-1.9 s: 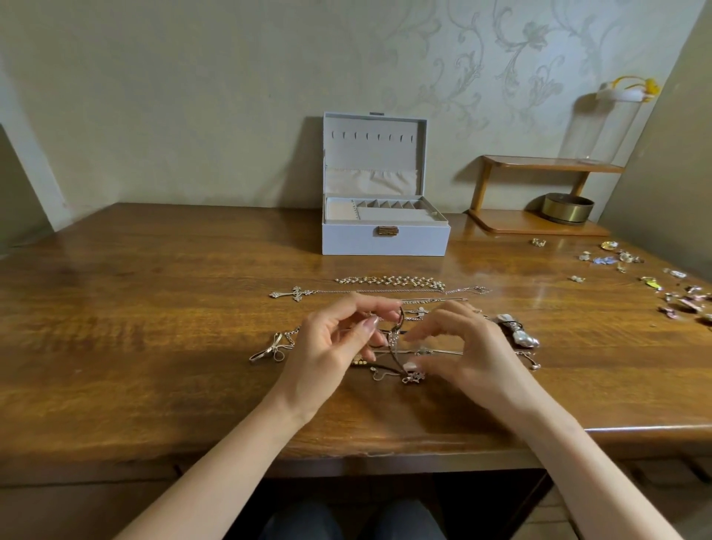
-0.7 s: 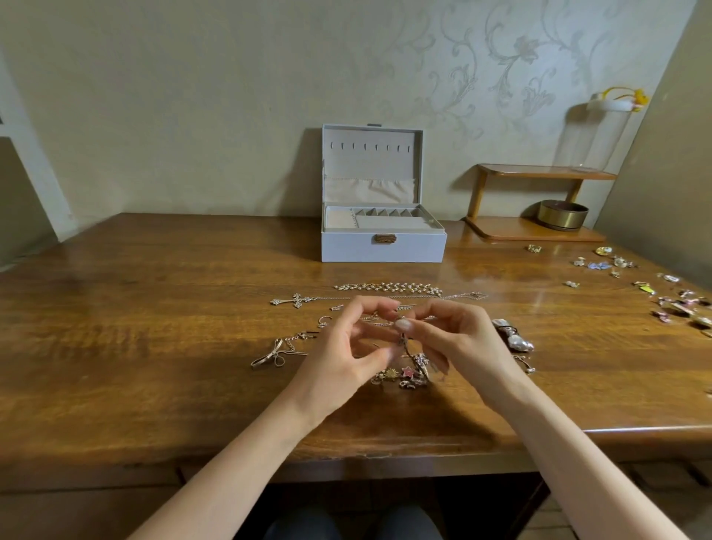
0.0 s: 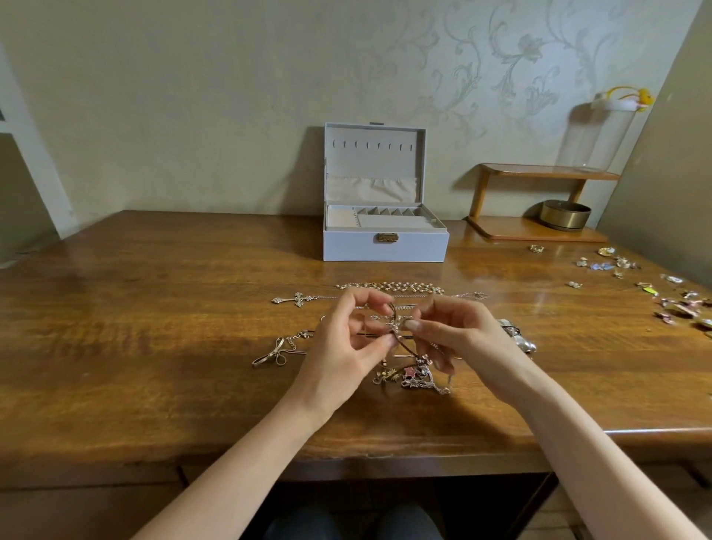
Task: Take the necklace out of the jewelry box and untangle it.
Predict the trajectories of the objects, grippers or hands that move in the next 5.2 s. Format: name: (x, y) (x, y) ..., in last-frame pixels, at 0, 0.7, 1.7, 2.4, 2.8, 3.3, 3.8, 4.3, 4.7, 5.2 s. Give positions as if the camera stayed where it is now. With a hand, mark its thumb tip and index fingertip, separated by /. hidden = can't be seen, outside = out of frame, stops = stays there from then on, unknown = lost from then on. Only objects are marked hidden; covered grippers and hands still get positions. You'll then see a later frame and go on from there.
brown cord necklace with gold sun pendant: (398, 340) (401, 334) (382, 352) (387, 352) (381, 353) (380, 356) (376, 354) (379, 353) (378, 357) (376, 350)
left hand: (397, 338)/(393, 304) (394, 346)/(393, 295) (381, 336)/(387, 306) (384, 342)/(384, 337) (378, 338)/(376, 328) (381, 341)/(381, 328) (380, 338)/(382, 325) (378, 342)/(381, 324) (379, 342)/(383, 324) (372, 337)/(376, 315)
right hand: (404, 323)/(409, 332) (404, 312)/(410, 320) (388, 335)/(392, 331) (395, 329)/(400, 324) (389, 337)/(388, 330) (388, 341)/(392, 338) (386, 341)/(393, 335) (400, 340)/(395, 335) (389, 349)/(392, 344) (407, 344)/(393, 334)

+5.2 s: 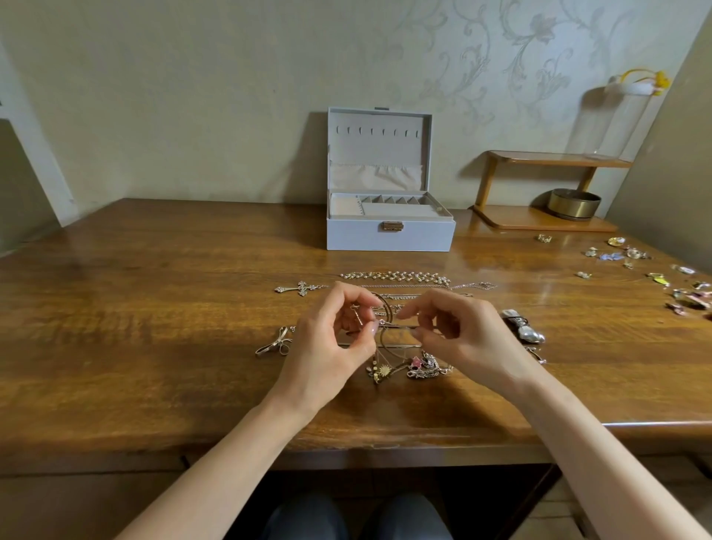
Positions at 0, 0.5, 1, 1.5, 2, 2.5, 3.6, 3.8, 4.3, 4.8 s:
brown cord necklace with gold sun pendant: (382, 340) (387, 343) (378, 330) (374, 317) (352, 329) (358, 337) (246, 343) stops
silver chain necklace with pink star: (424, 365) (426, 361) (425, 364) (437, 362) (444, 361) (443, 361) (442, 363) (440, 360) (438, 366) (428, 374)
left hand: (378, 327)/(382, 304) (368, 326)/(385, 313) (366, 325)/(383, 286) (368, 327)/(380, 283) (358, 308)/(366, 284) (358, 304)/(375, 298) (426, 351)/(416, 309) (401, 315)/(407, 319) (383, 332)/(385, 343) (418, 370)/(403, 360)
right hand: (413, 334)/(399, 323) (409, 311)/(413, 316) (407, 335)/(404, 328) (454, 282)/(453, 284) (499, 263)/(492, 266) (422, 333)/(426, 339) (402, 318)/(405, 326) (415, 310)/(423, 330) (438, 357)/(431, 358) (431, 381)/(440, 369)

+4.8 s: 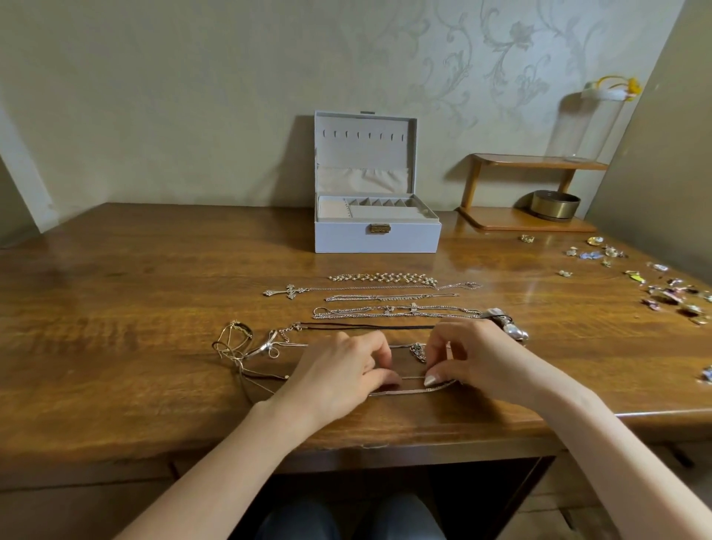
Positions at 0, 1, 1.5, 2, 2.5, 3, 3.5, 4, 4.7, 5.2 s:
silver chain necklace with pink star: (416, 373) (399, 361) (382, 364) (378, 361) (388, 361) (391, 370) (394, 367) (379, 379) (393, 374) (391, 375)
left hand: (407, 370)/(392, 360) (404, 353)/(395, 337) (375, 316)/(392, 332) (378, 327)/(385, 361) (395, 341)/(386, 344) (390, 319)/(391, 340) (355, 308)/(361, 330) (388, 334)/(378, 349) (373, 321)/(376, 340) (376, 321)/(372, 345)
right hand: (419, 380)/(428, 368) (400, 318)/(398, 302) (391, 337)/(376, 312) (403, 337)/(377, 289) (421, 293)/(400, 275) (415, 309)/(406, 305) (416, 335)/(417, 346) (372, 350)/(367, 328) (385, 334)/(386, 326) (379, 335)/(379, 328)

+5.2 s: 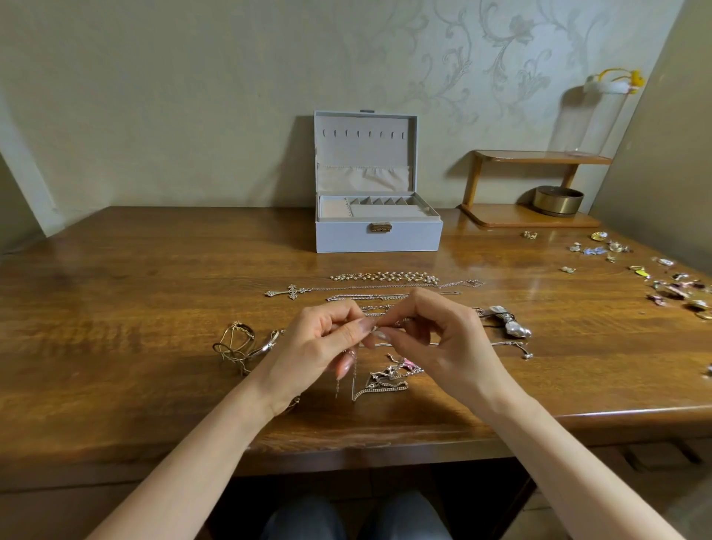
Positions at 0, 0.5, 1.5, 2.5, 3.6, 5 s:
brown cord necklace with gold sun pendant: (236, 347) (236, 347) (236, 347) (236, 347) (236, 347) (274, 406)
silver chain necklace with pink star: (392, 374) (382, 375) (384, 374) (387, 376) (408, 355) (421, 367)
left hand: (376, 320)/(373, 344) (371, 315)/(371, 339) (357, 325)/(359, 327) (365, 330)/(370, 337) (329, 315)/(332, 319) (271, 405)/(261, 394)
right hand: (380, 334)/(379, 327) (377, 329)/(383, 333) (380, 347)/(379, 346) (380, 355)/(387, 358) (470, 341)/(477, 343) (275, 422)/(280, 400)

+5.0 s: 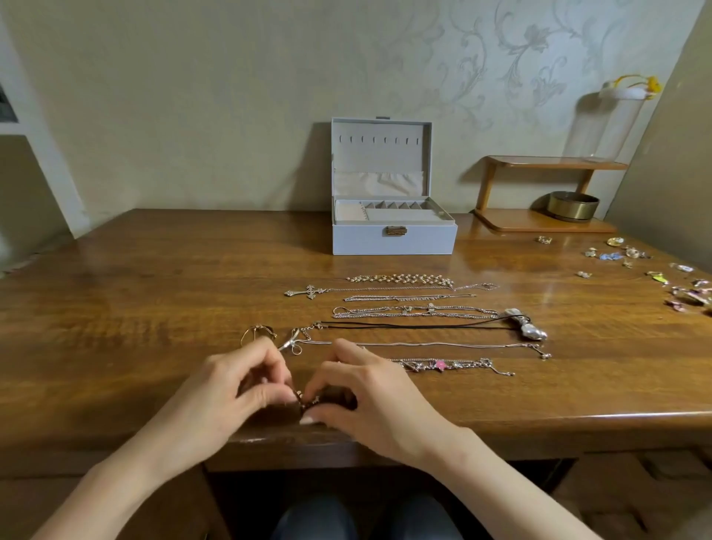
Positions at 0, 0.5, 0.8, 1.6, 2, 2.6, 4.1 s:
brown cord necklace with gold sun pendant: (298, 399) (264, 357) (247, 330) (254, 286) (347, 331) (388, 382) (384, 383)
left hand: (297, 397)/(288, 386) (269, 344)/(264, 326) (219, 307)/(215, 307) (190, 290)/(187, 270) (304, 326)/(302, 334) (390, 382)/(375, 375) (386, 322)/(384, 324)
right hand: (299, 414)/(303, 394) (264, 337)/(270, 330) (259, 325)/(258, 304) (310, 256)/(305, 245) (397, 328)/(390, 310) (413, 349)/(418, 352) (395, 333)/(394, 321)

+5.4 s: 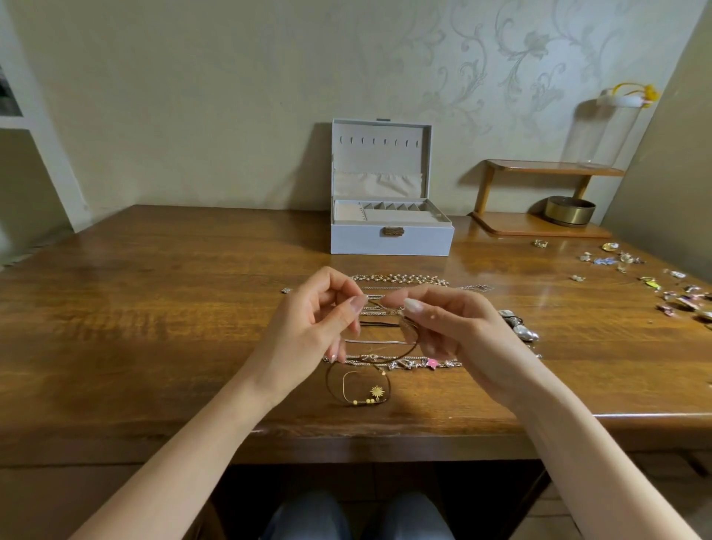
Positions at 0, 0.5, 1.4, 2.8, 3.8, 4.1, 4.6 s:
brown cord necklace with gold sun pendant: (367, 367) (373, 387) (384, 353) (378, 366) (374, 373) (378, 369) (378, 368)
left hand: (368, 301)/(365, 302) (352, 306)/(348, 314) (347, 308)/(343, 318) (380, 300)/(389, 316) (380, 294)/(373, 322) (371, 293)/(361, 326) (377, 287)/(373, 316)
right hand: (399, 311)/(383, 309) (424, 308)/(440, 332) (450, 324)/(428, 298) (417, 314)/(407, 314) (385, 344)/(385, 328) (401, 335)/(399, 327) (397, 334)/(398, 335)

